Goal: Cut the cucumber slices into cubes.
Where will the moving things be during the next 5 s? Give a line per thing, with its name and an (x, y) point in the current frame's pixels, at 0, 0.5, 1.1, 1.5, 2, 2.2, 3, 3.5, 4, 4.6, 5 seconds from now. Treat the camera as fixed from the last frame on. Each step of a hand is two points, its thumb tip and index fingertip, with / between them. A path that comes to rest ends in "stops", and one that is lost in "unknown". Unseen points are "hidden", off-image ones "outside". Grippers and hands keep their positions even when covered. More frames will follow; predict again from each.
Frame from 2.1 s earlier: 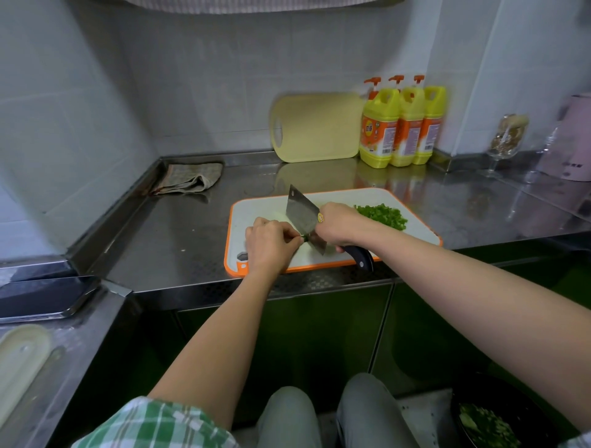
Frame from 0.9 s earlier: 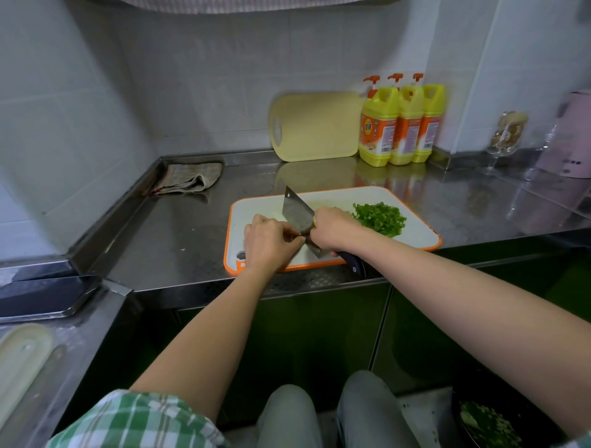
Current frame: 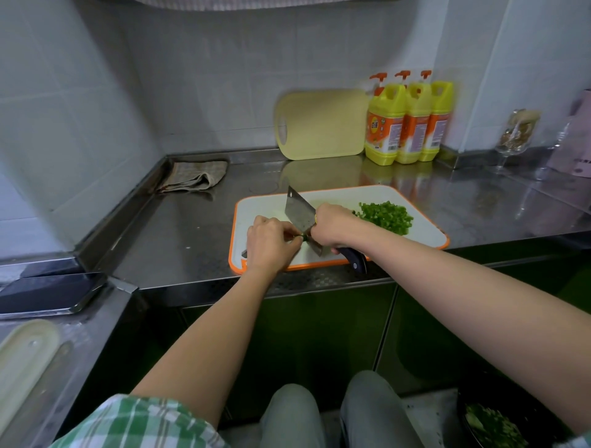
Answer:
black-handled cleaver: (305, 218) (305, 210) (304, 215) (303, 216) (310, 209) (312, 202) (297, 230) (361, 187) (387, 187) (347, 180) (289, 219)
pile of diced cucumber: hidden hidden hidden hidden hidden hidden (349, 217) (349, 228) (374, 224) (344, 223) (344, 223)
left hand: (300, 231)/(299, 229) (295, 234)/(295, 230) (291, 234)/(294, 232) (294, 234)/(293, 236) (297, 232)/(292, 234) (273, 224)/(275, 217) (261, 236)/(268, 227) (296, 226)/(301, 223) (361, 231)/(364, 225) (330, 182)/(333, 199) (276, 209)/(289, 216)
right hand: (322, 230)/(323, 233) (318, 218)/(321, 225) (319, 226)/(320, 231) (317, 224)/(319, 232) (325, 221)/(326, 227) (327, 217)/(326, 224) (314, 238)/(311, 246) (363, 198)/(364, 203) (390, 198)/(391, 199) (347, 194)/(355, 202) (303, 200)/(303, 212)

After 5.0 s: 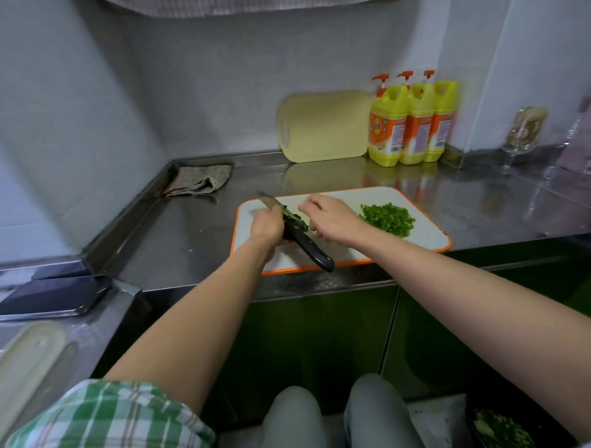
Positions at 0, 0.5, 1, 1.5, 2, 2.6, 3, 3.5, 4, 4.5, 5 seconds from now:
black-handled cleaver: (288, 222) (269, 227) (258, 229) (253, 231) (253, 229) (257, 227) (279, 208) (343, 176) (337, 183) (311, 200) (316, 218)
bunch of cucumber strips: hidden hidden hidden hidden hidden hidden hidden (306, 226) (306, 219) (264, 190) (277, 208)
left hand: (276, 212)/(289, 218) (257, 222)/(273, 221) (246, 219)/(266, 223) (230, 215)/(255, 224) (236, 215)/(253, 228) (232, 214)/(245, 223) (261, 197)/(276, 204) (294, 222)/(300, 214) (299, 218)/(298, 225) (255, 194)/(259, 196) (271, 217)/(281, 220)
right hand: (301, 203)/(302, 215) (274, 224)/(267, 220) (263, 217)/(256, 208) (267, 220)/(271, 213) (265, 218)/(271, 211) (274, 219)/(281, 211) (294, 219)/(290, 215) (345, 192)/(344, 202) (344, 198)/(344, 208) (322, 210)/(318, 218) (327, 226)/(325, 241)

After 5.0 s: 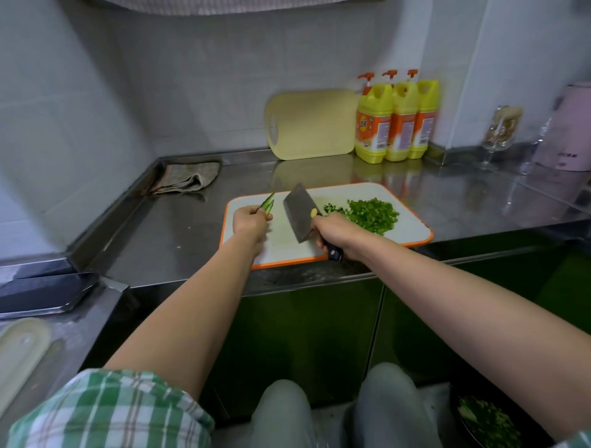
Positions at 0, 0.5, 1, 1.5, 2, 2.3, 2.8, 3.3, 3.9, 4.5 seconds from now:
black-handled cleaver: (304, 212) (264, 214) (330, 208) (314, 206) (302, 201) (298, 204) (297, 206) (294, 206) (292, 206) (288, 206)
bunch of cucumber strips: (266, 203) (236, 206) (276, 214) (288, 228) (293, 227) (293, 227) (290, 227) (289, 228) (286, 230) (284, 232)
left hand: (260, 213)/(270, 215) (240, 216)/(244, 216) (277, 222)/(281, 224) (283, 228)/(283, 221) (288, 226)/(287, 223) (289, 226)/(288, 223) (285, 226)/(284, 224) (288, 225)/(287, 223) (282, 229)/(281, 224) (280, 230)/(279, 224)
right hand: (315, 220)/(312, 235) (280, 218)/(279, 232) (342, 213)/(339, 226) (323, 213)/(325, 225) (314, 210)/(321, 219) (312, 216)/(315, 221) (311, 217)/(317, 222) (310, 220)/(313, 225) (304, 217)/(310, 223) (303, 218)/(306, 224)

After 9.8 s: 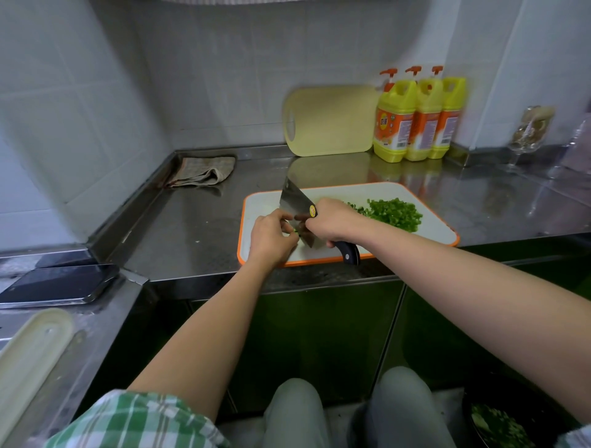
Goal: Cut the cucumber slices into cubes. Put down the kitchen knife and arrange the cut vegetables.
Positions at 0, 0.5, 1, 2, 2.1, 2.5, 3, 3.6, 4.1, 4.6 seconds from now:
black-handled cleaver: (300, 210) (311, 209) (299, 222) (308, 213) (311, 213) (310, 215) (296, 212) (229, 218) (213, 228) (200, 237)
left hand: (291, 233)/(291, 218) (292, 230)/(291, 215) (271, 225)/(280, 218) (300, 213)/(311, 212) (302, 212)/(315, 211) (295, 213)/(310, 216) (284, 215)/(293, 220) (230, 226)/(231, 227) (212, 251)/(188, 240) (312, 216)/(311, 206)
right hand: (317, 220)/(321, 230) (324, 220)/(325, 227) (313, 229)/(314, 235) (346, 193)/(329, 187) (333, 207)/(314, 190) (336, 208)/(338, 195) (309, 210)/(307, 202) (273, 227)/(275, 220) (272, 241)/(278, 249) (372, 200)/(366, 192)

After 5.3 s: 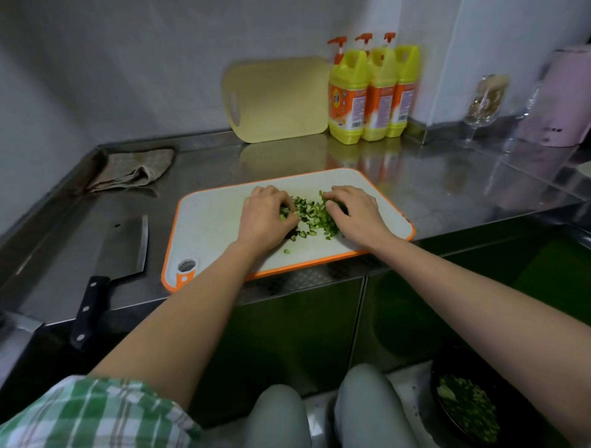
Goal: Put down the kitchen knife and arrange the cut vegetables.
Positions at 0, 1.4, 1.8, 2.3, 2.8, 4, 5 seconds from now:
left hand: (293, 213)/(291, 209) (313, 217)/(312, 212) (315, 218)/(316, 215) (296, 214)/(295, 213) (300, 211)/(300, 208) (294, 204)/(294, 200) (287, 203)/(285, 202)

